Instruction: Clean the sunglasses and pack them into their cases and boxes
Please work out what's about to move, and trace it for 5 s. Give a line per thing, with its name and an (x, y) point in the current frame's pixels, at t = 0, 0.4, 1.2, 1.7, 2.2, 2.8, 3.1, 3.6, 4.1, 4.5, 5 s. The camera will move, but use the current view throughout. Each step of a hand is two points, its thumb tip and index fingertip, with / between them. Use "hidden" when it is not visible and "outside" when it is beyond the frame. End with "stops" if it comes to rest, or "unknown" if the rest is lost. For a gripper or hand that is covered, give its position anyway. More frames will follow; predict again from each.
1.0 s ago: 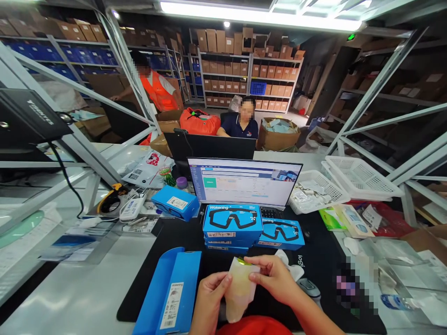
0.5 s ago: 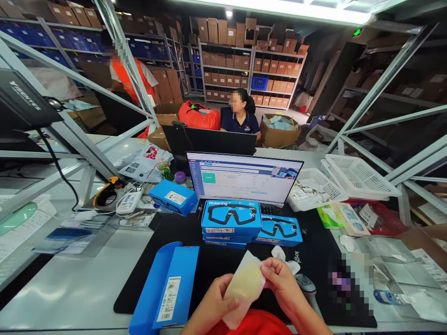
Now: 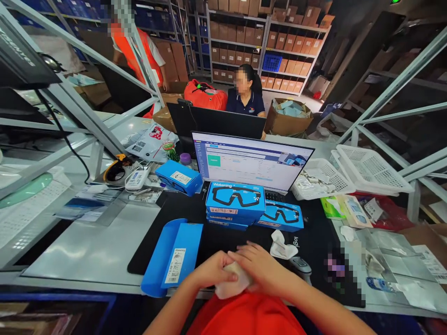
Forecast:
yellow lens in white sleeve: (233, 280) (253, 238) (217, 264) (215, 260) (219, 265) (229, 262) (232, 262) (233, 264) hidden hidden hidden
black sunglasses case: hidden (225, 279) (225, 279) (225, 279) (223, 276) (231, 275) (233, 275) (245, 270) (243, 267) (234, 270) (234, 270)
left hand: (241, 279)/(231, 276) (208, 289)/(215, 275) (209, 282)/(217, 269) (213, 280)/(219, 267) (213, 285)/(214, 260) (214, 281)/(222, 255) (221, 279)/(230, 255) (226, 274)/(234, 251) (238, 273)/(240, 250) (225, 277)/(225, 252) (227, 282)/(227, 256)
right hand: (251, 289)/(231, 256) (252, 244)/(248, 236) (228, 275)/(213, 256) (228, 287)/(215, 255) (234, 288)/(217, 259) (246, 287)/(232, 266) (243, 285)/(231, 271) (263, 270)/(257, 259) (246, 282)/(239, 244) (240, 285)/(229, 256) (246, 286)/(233, 265)

